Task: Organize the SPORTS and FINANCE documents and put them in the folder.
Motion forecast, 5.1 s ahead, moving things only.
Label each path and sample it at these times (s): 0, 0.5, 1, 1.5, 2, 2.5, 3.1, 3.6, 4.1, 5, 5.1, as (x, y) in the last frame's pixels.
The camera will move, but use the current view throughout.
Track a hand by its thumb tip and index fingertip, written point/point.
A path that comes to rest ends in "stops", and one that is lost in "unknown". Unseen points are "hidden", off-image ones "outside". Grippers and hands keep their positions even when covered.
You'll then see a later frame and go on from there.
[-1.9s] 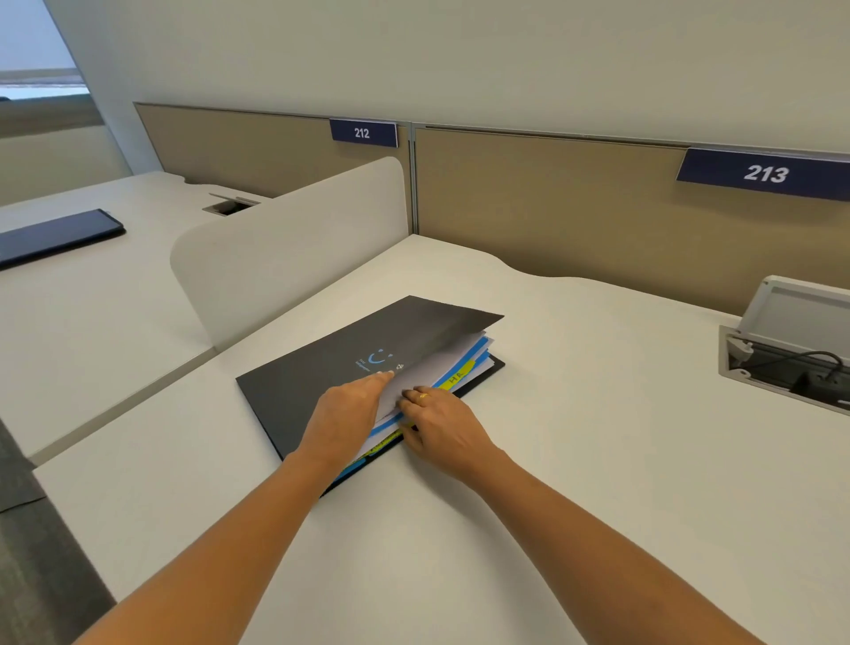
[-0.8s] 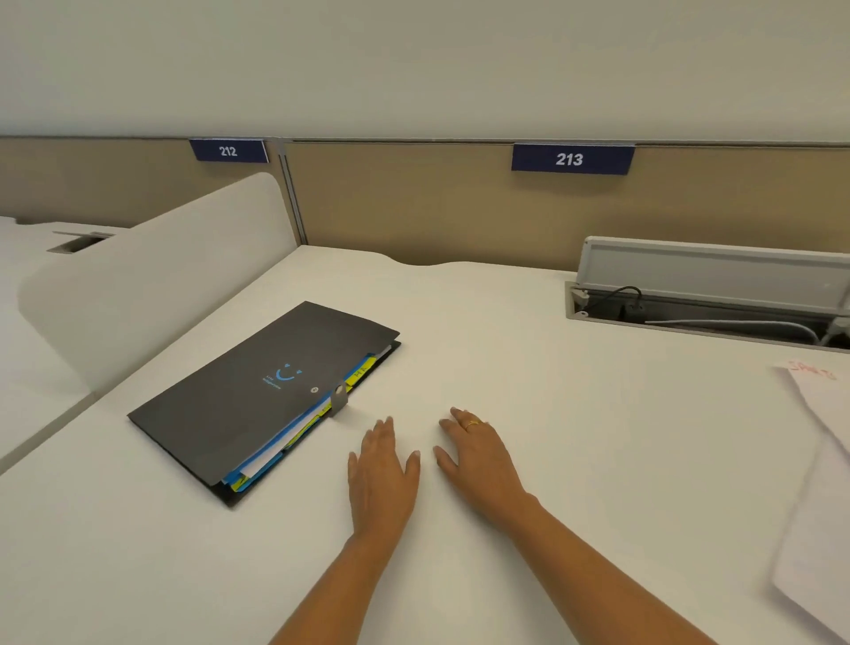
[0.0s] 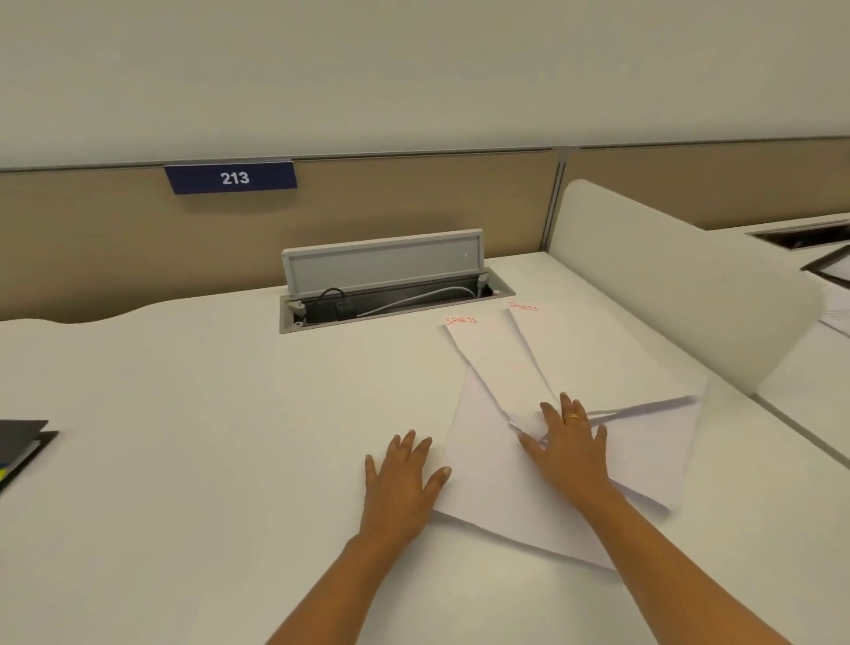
white papers labeled SPORTS: (560, 366) (504, 369) (500, 374) (483, 381) (467, 380) (442, 364) (328, 306) (303, 340) (282, 351) (158, 446) (153, 455)
left hand: (444, 460)/(427, 429) (447, 433)/(422, 404) (448, 390)/(411, 376) (419, 379)/(406, 358) (421, 365)/(417, 354) (403, 364)/(391, 330) (267, 375)/(258, 332) (242, 388)/(245, 379) (201, 407)/(216, 412) outside outside
right hand: (522, 428)/(544, 400) (472, 452)/(490, 422) (513, 406)/(528, 387) (502, 393)/(500, 395) (507, 379)/(529, 363) (495, 381)/(508, 361) (373, 340)/(378, 329) (340, 365)/(354, 356) (314, 369)/(324, 362) (172, 453)/(189, 445) (164, 459)/(182, 449)

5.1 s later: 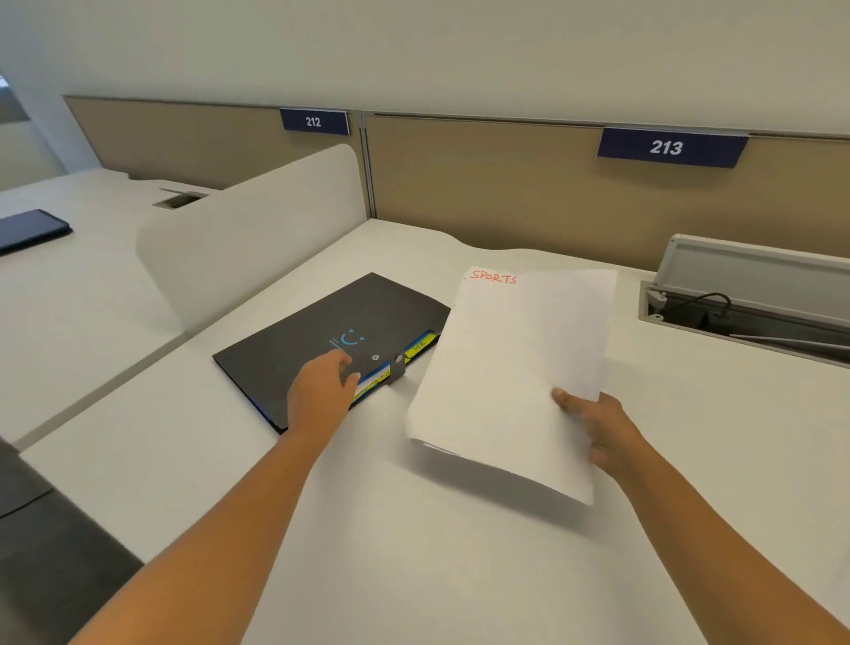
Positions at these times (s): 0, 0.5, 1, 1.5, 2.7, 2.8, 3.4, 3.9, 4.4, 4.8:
white papers labeled SPORTS: (515, 376) (485, 400) (493, 360) (496, 366) (492, 370) (484, 372) (486, 373) (487, 379) (489, 391) (489, 391)
left hand: (351, 368)/(345, 357) (364, 387)/(343, 369) (355, 367)/(345, 372) (348, 369)/(367, 339) (317, 348)/(337, 314) (319, 346)/(345, 320) (345, 379)/(348, 331) (320, 368)/(345, 324) (321, 352)/(329, 323) (320, 350)/(329, 319)
right hand: (548, 390)/(552, 387) (524, 409)/(533, 406) (526, 380)/(534, 376) (530, 383)/(537, 381) (523, 389)/(528, 386) (520, 392)/(522, 387) (521, 391)/(521, 385) (524, 398)/(527, 391) (522, 378)/(551, 343) (359, 387)/(352, 380)

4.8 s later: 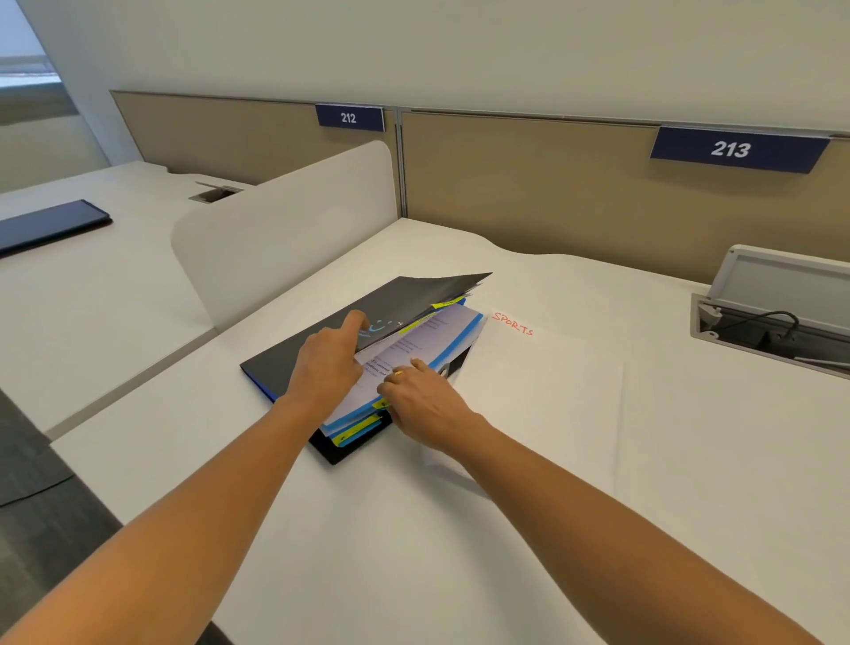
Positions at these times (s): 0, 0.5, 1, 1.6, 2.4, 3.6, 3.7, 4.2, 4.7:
white papers labeled SPORTS: (534, 412) (534, 412) (534, 412) (534, 412) (541, 424) (508, 390) (491, 378) (428, 377) (423, 368)
left hand: (350, 354)/(361, 323) (356, 355)/(360, 324) (367, 360)/(366, 346) (368, 350)/(365, 341) (374, 359)/(370, 354) (374, 345)/(367, 355) stops
right hand: (389, 396)/(382, 388) (409, 379)/(403, 380) (406, 386)/(399, 380) (490, 412)/(506, 387) (565, 428)/(633, 409) (577, 386)/(577, 379) (564, 373)/(565, 369) (493, 368)/(503, 353) (476, 358)/(491, 341)

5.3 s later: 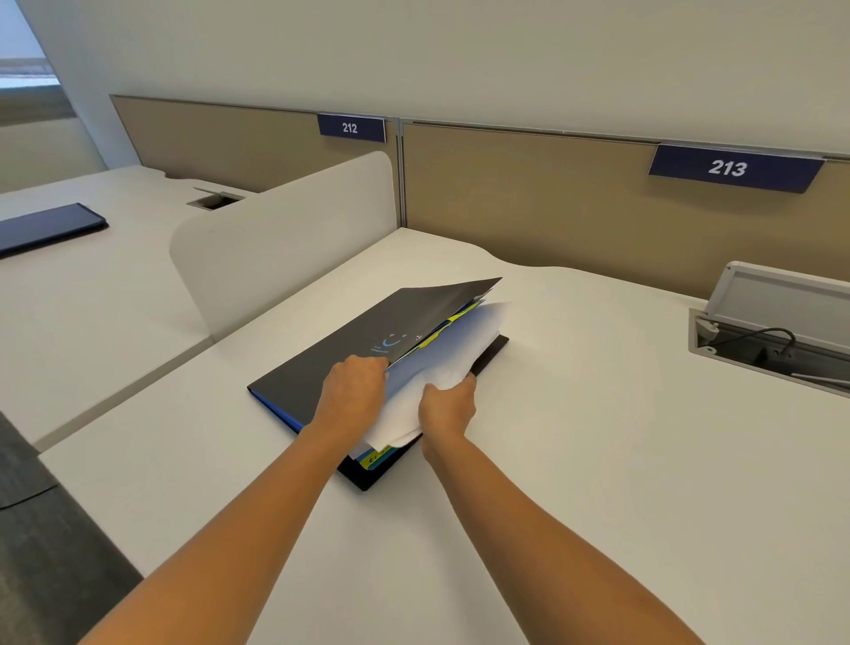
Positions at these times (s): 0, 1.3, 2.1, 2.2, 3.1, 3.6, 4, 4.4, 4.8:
black expanding folder with smiley logo: (372, 362) (377, 363) (380, 372) (381, 374) (685, 418) stops
left hand: (381, 360)/(375, 370) (390, 374)/(388, 369) (402, 413)/(397, 394) (403, 418)/(397, 401) (492, 440)/(468, 403) (752, 561)/(713, 498) outside outside outside
right hand: (434, 387)/(455, 367) (410, 378)/(423, 370) (457, 456)/(445, 433) (470, 450)/(452, 428) (513, 446)/(514, 399) (821, 566)/(820, 533) outside outside outside

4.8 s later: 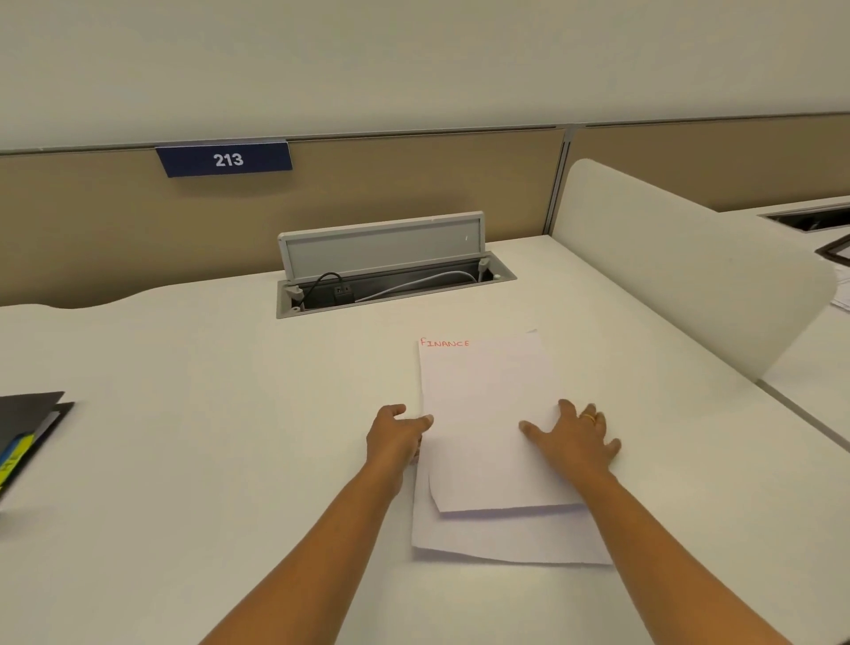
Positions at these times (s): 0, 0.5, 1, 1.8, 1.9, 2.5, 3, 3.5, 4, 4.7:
black expanding folder with smiley logo: (23, 428) (23, 428) (23, 428) (23, 428) (23, 428) (23, 428) outside outside outside outside
white papers labeled FINANCE: (498, 446) (439, 404) (343, 316) (258, 389) (228, 412) (128, 496) (144, 493) stops
left hand: (428, 414)/(403, 407) (389, 393)/(386, 372) (298, 341)/(288, 322) (173, 403)/(179, 392) (111, 423)/(120, 411) outside outside outside outside outside
right hand: (525, 420)/(564, 399) (487, 380)/(516, 373) (404, 336)/(409, 325) (303, 387)/(309, 375) (269, 403)/(275, 390) (163, 466)/(198, 441) (84, 471)/(102, 419) (5, 520)/(12, 520) (8, 521)/(10, 527) outside

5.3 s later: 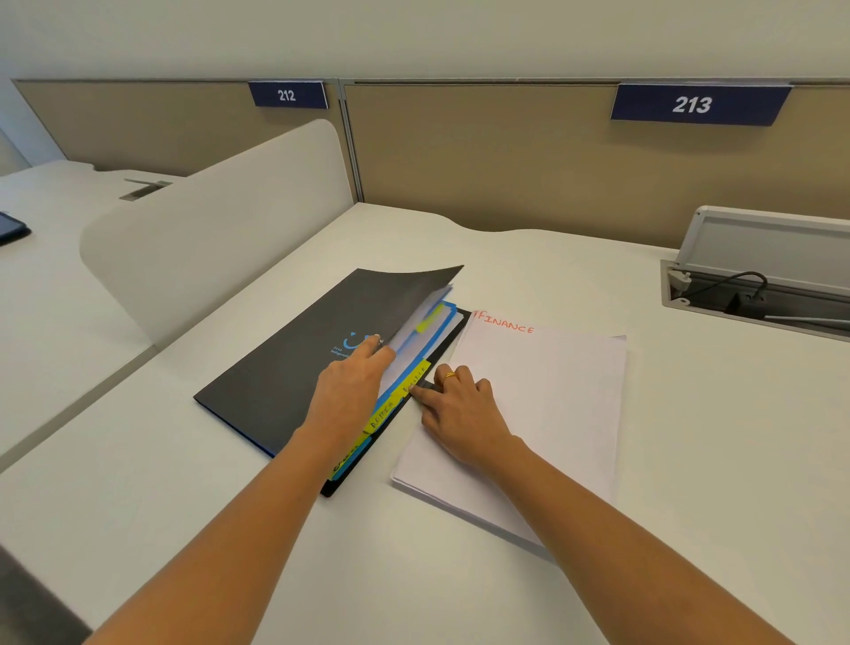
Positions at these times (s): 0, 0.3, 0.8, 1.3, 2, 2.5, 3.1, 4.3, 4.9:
left hand: (371, 369)/(386, 352) (390, 369)/(389, 348) (390, 387)/(401, 342) (371, 359)/(383, 323) (361, 357)/(382, 335) (359, 359)/(374, 311) (354, 349)/(356, 305) (346, 337)/(359, 304) (366, 354)/(375, 327)
right hand: (421, 399)/(410, 378) (418, 399)/(408, 381) (419, 400)/(408, 382) (418, 401)/(407, 381) (399, 388)/(397, 364) (390, 356)/(387, 357) (409, 361)/(408, 325) (386, 348)/(381, 356) (370, 346)/(375, 354)

